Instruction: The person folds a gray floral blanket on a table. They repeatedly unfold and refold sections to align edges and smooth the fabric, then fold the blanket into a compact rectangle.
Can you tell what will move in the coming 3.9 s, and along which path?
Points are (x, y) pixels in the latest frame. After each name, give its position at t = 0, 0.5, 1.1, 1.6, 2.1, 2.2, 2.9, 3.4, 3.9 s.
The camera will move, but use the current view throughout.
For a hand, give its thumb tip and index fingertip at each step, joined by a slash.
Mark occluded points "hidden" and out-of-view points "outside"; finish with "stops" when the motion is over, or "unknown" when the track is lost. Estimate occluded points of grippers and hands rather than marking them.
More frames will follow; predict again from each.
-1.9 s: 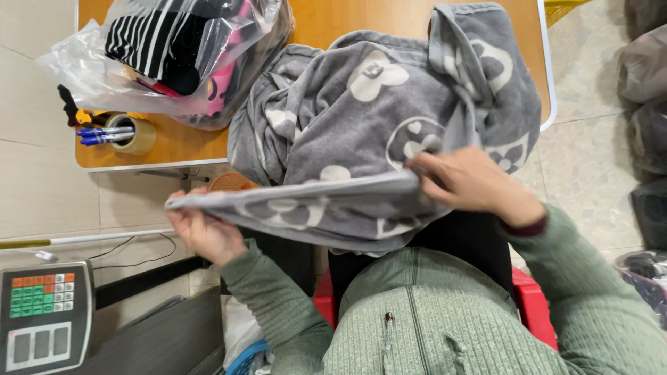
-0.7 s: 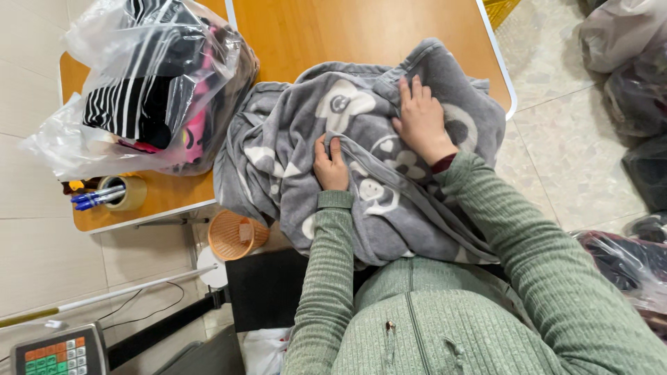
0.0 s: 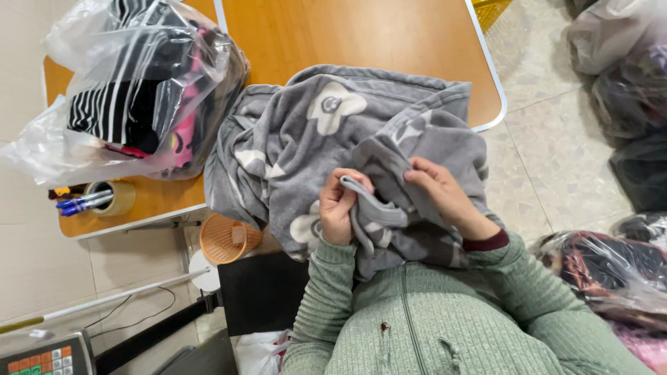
left hand: (352, 186)/(357, 180) (357, 196)/(361, 189) (369, 193)/(363, 172) (379, 201)/(362, 186) (370, 194)/(359, 182) (372, 195)/(362, 181) (369, 197)/(367, 195) (367, 195)/(360, 193) (359, 191)/(355, 187)
right hand: (407, 175)/(398, 172) (400, 199)/(384, 181) (392, 205)/(381, 193) (393, 201)/(388, 195) (391, 202)/(383, 194) (391, 202)/(383, 193) (391, 202)/(379, 185) (392, 182)/(384, 165) (381, 196)/(373, 185)

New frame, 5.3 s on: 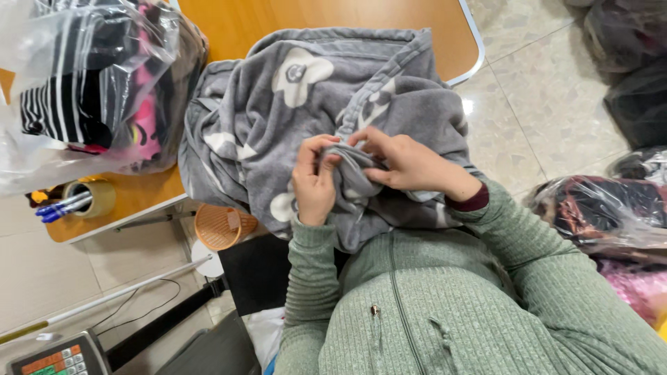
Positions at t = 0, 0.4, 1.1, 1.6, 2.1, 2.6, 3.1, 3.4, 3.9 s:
gray floral blanket: (328, 133) (328, 142) (329, 143) (337, 143) (338, 142) stops
left hand: (334, 150)/(331, 142) (264, 136)/(266, 128) (229, 135)/(234, 127) (243, 142)/(244, 133) (271, 148)/(266, 145) (308, 185)/(297, 180) (298, 183)/(292, 180) stops
right hand: (368, 171)/(355, 142) (437, 160)/(416, 136) (453, 196)/(466, 182) (503, 171)/(509, 166) (526, 169)/(524, 166) (448, 198)/(458, 166) (429, 193)/(438, 177) (412, 188)/(424, 167) (409, 202)/(409, 192)

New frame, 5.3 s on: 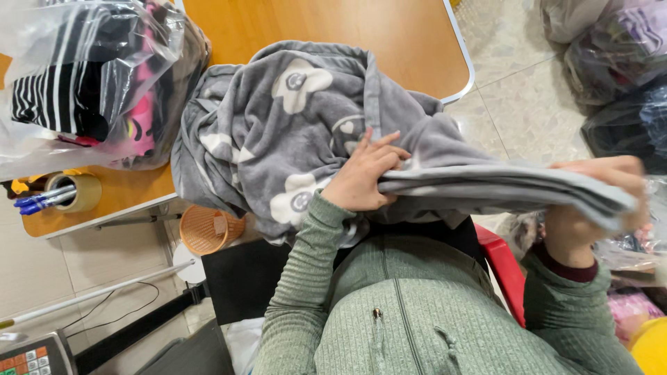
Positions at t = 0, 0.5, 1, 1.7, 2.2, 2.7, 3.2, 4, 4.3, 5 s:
gray floral blanket: (333, 146) (334, 183) (324, 122) (327, 102) (331, 102) (335, 103) (332, 97) (321, 104) (335, 104) (332, 99)
left hand: (394, 195)/(397, 171) (328, 292)/(344, 262) (282, 87)/(278, 82) (280, 88)/(275, 83) (282, 93)/(279, 86) (277, 78)/(271, 62) (337, 75)/(334, 66) (279, 195)/(276, 202) (291, 134)/(286, 136) (251, 151)/(235, 139)
right hand: (572, 173)/(582, 170) (591, 85)/(596, 83) outside (421, 77)/(421, 66) (460, 8)/(465, 8) outside outside outside outside outside

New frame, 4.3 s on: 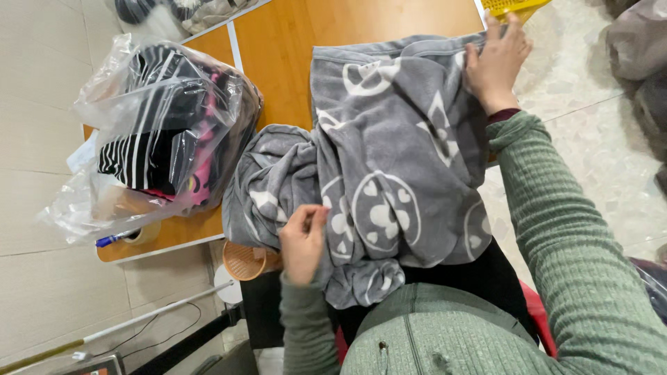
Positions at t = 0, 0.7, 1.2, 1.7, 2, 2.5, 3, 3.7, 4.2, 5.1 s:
gray floral blanket: (370, 172) (367, 165) (367, 168) (375, 152) (373, 154) (373, 148) (378, 140) (373, 146) (373, 115) (373, 99)
left hand: (327, 210)/(322, 208) (289, 220)/(275, 207) (316, 91)/(302, 99) (305, 54)/(295, 47) (311, 66)/(304, 56) (332, 86)/(339, 75) (315, 18)/(313, 18) (353, 67)/(333, 36) (370, 51)/(341, 28) (343, 5)/outside
right hand: (470, 48)/(491, 15) (466, 48)/(466, 20) (416, 69)/(424, 50) (440, 31)/(463, 23) (456, 47)/(469, 45) (455, 49)/(467, 42) (475, 11)/(484, 4) (415, 109)/(431, 82) (405, 42)/(414, 14) (384, 63)/(387, 37)

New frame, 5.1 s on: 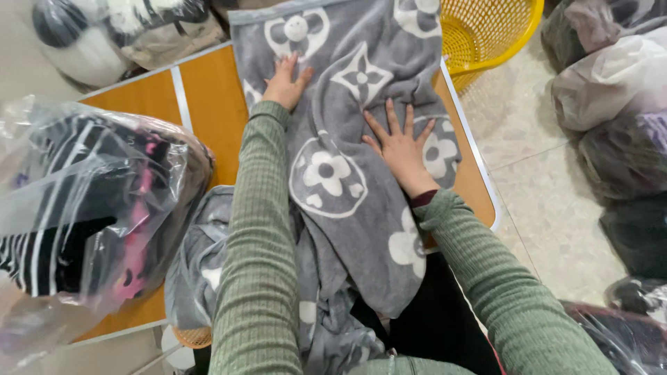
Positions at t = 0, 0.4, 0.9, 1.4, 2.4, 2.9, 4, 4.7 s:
gray floral blanket: (349, 172) (334, 200) (332, 228) (361, 289) (376, 293) (377, 343) (366, 247) (367, 229)
left hand: (316, 67)/(298, 45) (298, 327)/(275, 272) (265, 312)/(259, 295) (316, 374)/(299, 351) outside outside (237, 238)/(228, 243) (262, 218)/(240, 213)
right hand: (362, 136)/(366, 107) (380, 133)/(388, 101) (402, 302)/(389, 281) (474, 242)/(474, 226) (439, 337)/(440, 317) outside (419, 173)/(460, 158) (444, 175)/(484, 139)

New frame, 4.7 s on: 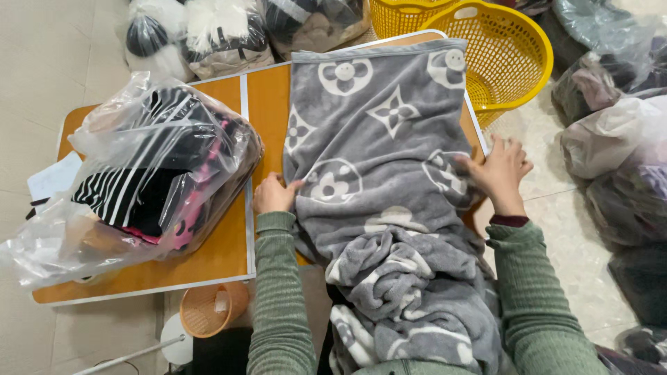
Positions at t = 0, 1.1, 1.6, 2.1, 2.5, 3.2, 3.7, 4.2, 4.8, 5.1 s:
gray floral blanket: (388, 203) (386, 202) (390, 198) (383, 193) (384, 193) (386, 221) (379, 251) (383, 243) (385, 173) (382, 158)
left hand: (301, 184)/(282, 180) (264, 103)/(251, 84) (207, 147)/(177, 137) (323, 133)/(298, 109) (336, 157)/(324, 136) (366, 316)/(353, 289) (272, 324)/(272, 317) (338, 273)/(321, 249) (362, 154)/(348, 135) (357, 130)/(343, 114)
right hand: (456, 162)/(491, 138) (461, 66)/(467, 42) (544, 69)/(543, 37) (426, 105)/(444, 79) (400, 137)/(409, 108) (455, 301)/(456, 284) (525, 320)/(522, 307) (414, 243)/(422, 219) (393, 139)/(401, 118) (387, 112)/(394, 92)

